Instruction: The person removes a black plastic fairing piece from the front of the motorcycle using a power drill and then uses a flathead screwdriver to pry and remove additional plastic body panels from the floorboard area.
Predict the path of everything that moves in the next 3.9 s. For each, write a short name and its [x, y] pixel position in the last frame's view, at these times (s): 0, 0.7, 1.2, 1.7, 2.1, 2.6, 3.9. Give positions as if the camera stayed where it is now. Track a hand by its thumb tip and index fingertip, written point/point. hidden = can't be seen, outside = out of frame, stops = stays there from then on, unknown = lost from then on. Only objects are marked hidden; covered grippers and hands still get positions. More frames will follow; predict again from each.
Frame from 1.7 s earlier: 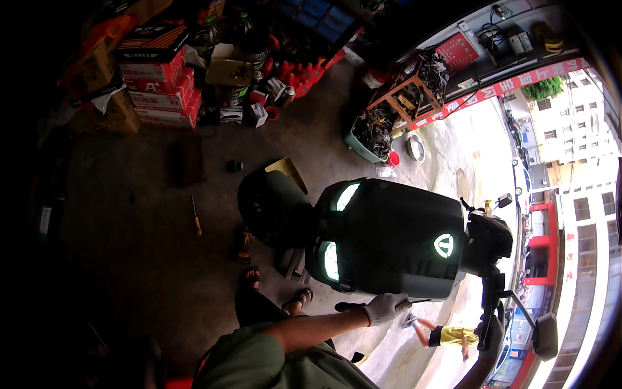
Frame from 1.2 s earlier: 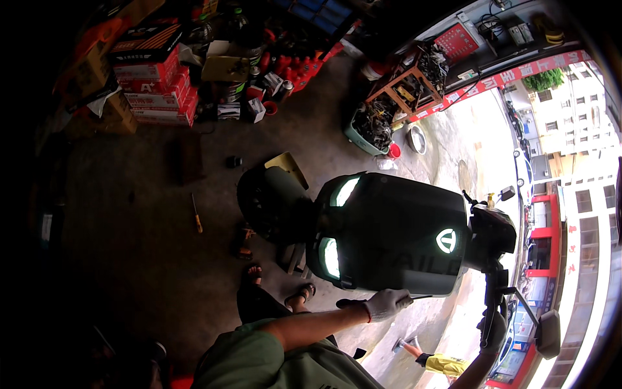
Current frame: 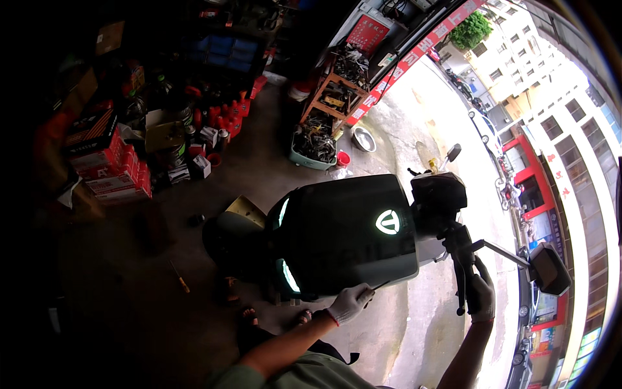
long red-handled screwdriver: [369, 291] [364, 293] [375, 306] [379, 304] [383, 297] [382, 288] [383, 289]
left hand: [373, 291]/[370, 298] [369, 292]/[366, 298] [375, 308]/[373, 315] [381, 302]/[377, 310] [385, 296]/[381, 305] [386, 289]/[383, 296] [382, 289]/[382, 297]
right hand: [477, 276]/[474, 256] [466, 266]/[457, 257] [446, 264]/[447, 252] [447, 259]/[450, 255] [453, 259]/[454, 259] [446, 254]/[448, 241] [454, 269]/[451, 268]

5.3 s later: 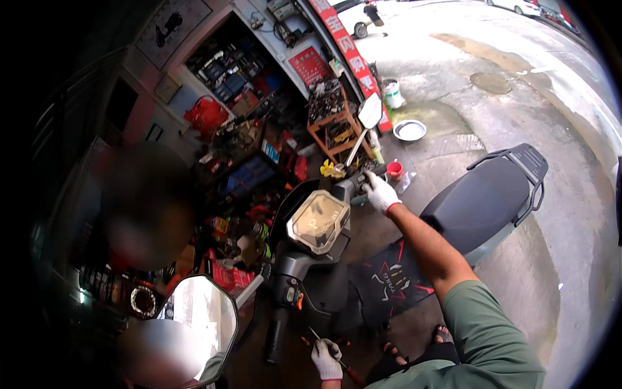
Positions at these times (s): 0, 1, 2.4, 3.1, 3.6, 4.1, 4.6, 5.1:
long red-handled screwdriver: [336, 359] [390, 285] [372, 269] [371, 270] [370, 269] [370, 269] [369, 271] [371, 267]
left hand: [317, 339]/[327, 343] [328, 292]/[335, 288] [373, 267]/[377, 264] stops
right hand: [364, 185]/[366, 172] [426, 284]/[416, 268] [408, 267]/[393, 252] [408, 267]/[394, 253] [403, 247]/[397, 259] [415, 265]/[398, 252] [412, 250]/[403, 261] [415, 254]/[402, 242]

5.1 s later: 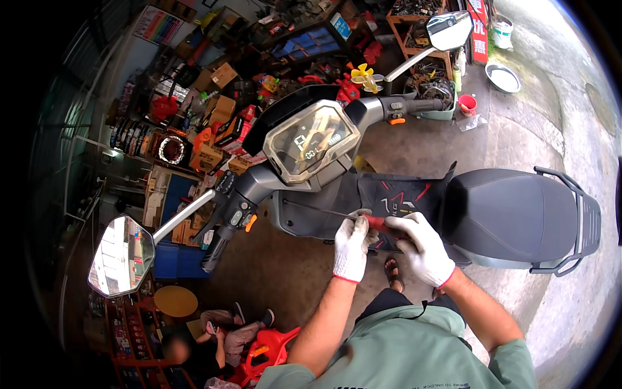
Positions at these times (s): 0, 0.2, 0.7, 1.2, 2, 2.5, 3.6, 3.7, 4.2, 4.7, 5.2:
long red-handled screwdriver: [352, 217] [353, 217] [353, 219] [352, 218] [352, 217] [356, 216] [372, 221] [393, 225] [360, 241] [353, 238] [352, 236]
left hand: [361, 216]/[367, 213] [361, 217]/[368, 213] [361, 218]/[368, 214] [360, 219]/[368, 212] [362, 220]/[367, 209] [307, 220]/[306, 214] [297, 216]/[296, 213] [298, 231]/[298, 229] [308, 231]/[318, 225] [303, 227]/[311, 224] [368, 249]/[374, 241]
right hand: [401, 239]/[397, 215] [401, 236]/[391, 229] [400, 244]/[393, 224] [403, 237]/[395, 222] [406, 229]/[403, 213] [402, 229]/[398, 209] [431, 232]/[427, 222] [454, 231]/[450, 222] [409, 255]/[407, 245] [400, 250]/[398, 238] [393, 257]/[390, 233]

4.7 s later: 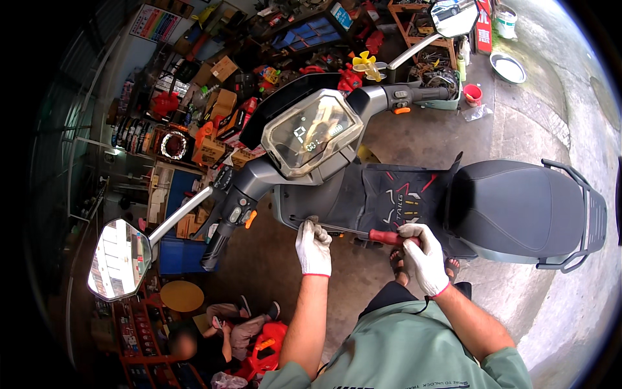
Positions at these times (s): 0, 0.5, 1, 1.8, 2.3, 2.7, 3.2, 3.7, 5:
left hand: [306, 221]/[314, 218] [373, 244]/[379, 236] [370, 236]/[377, 242] [370, 232]/[379, 234] [371, 231]/[381, 230] stops
right hand: [406, 245]/[404, 232] [399, 252]/[396, 227] [404, 243]/[393, 239] [410, 235]/[398, 239] [409, 247]/[403, 226] [412, 246]/[403, 228] [414, 236]/[402, 235] [412, 247]/[406, 227] [412, 245]/[407, 232]

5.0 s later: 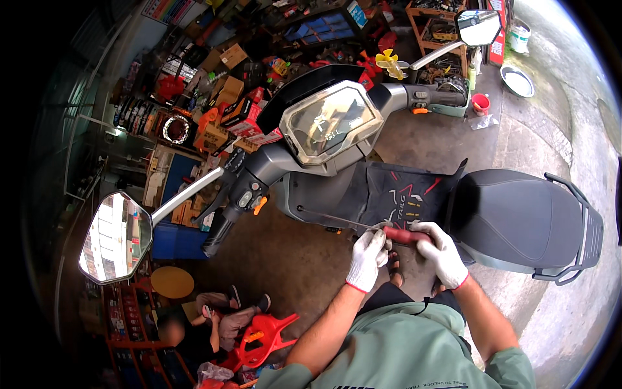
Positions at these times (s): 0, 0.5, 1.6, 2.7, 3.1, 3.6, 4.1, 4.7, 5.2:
long red-handled screwdriver: [369, 228] [368, 226] [367, 227] [369, 221] [368, 223] [369, 223] [432, 256] [391, 268] [380, 242]
left hand: [380, 232]/[388, 227] [377, 236]/[383, 234] [300, 214]/[298, 206] [300, 213]/[299, 207] [300, 212]/[298, 206] [302, 211]/[300, 205] [347, 262]/[347, 258] [358, 265]/[365, 263] [355, 229]/[360, 225]
right hand: [419, 244]/[415, 231] [425, 233]/[415, 228] [417, 239]/[413, 228] [424, 235]/[416, 226] [420, 239]/[414, 229] [425, 248]/[423, 249] [486, 250]/[484, 241] [417, 284]/[417, 280] [401, 254]/[401, 247]

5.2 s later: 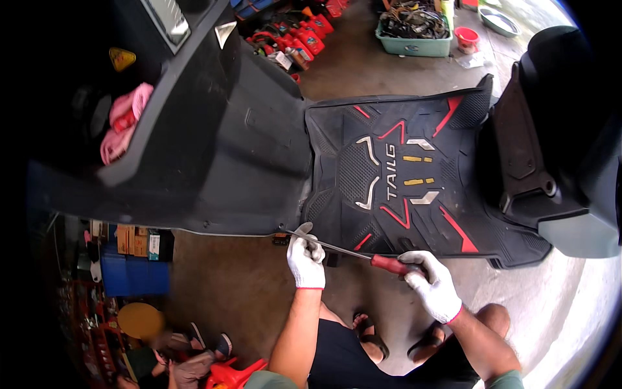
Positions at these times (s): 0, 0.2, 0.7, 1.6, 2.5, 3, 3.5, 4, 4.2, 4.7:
long red-handled screwdriver: [356, 255] [350, 251] [350, 247] [357, 222] [365, 224] [366, 224] [360, 230] [356, 236] [355, 233] [350, 237]
left hand: [301, 234]/[309, 225] [294, 232]/[305, 225] [292, 229]/[304, 226] [321, 218]/[327, 215] [320, 219]/[330, 214] [318, 219]/[329, 216] [317, 219]/[324, 216] [309, 222]/[317, 218] [307, 222]/[315, 217] [302, 223]/[312, 219]
right hand: [408, 277]/[406, 261] [400, 270]/[396, 255] [398, 261]/[393, 250] [409, 233]/[401, 216] [423, 229]/[415, 225] [430, 246]/[424, 229] [420, 248]/[417, 228] [413, 245]/[404, 242] [411, 247]/[404, 232] [404, 259]/[400, 243]

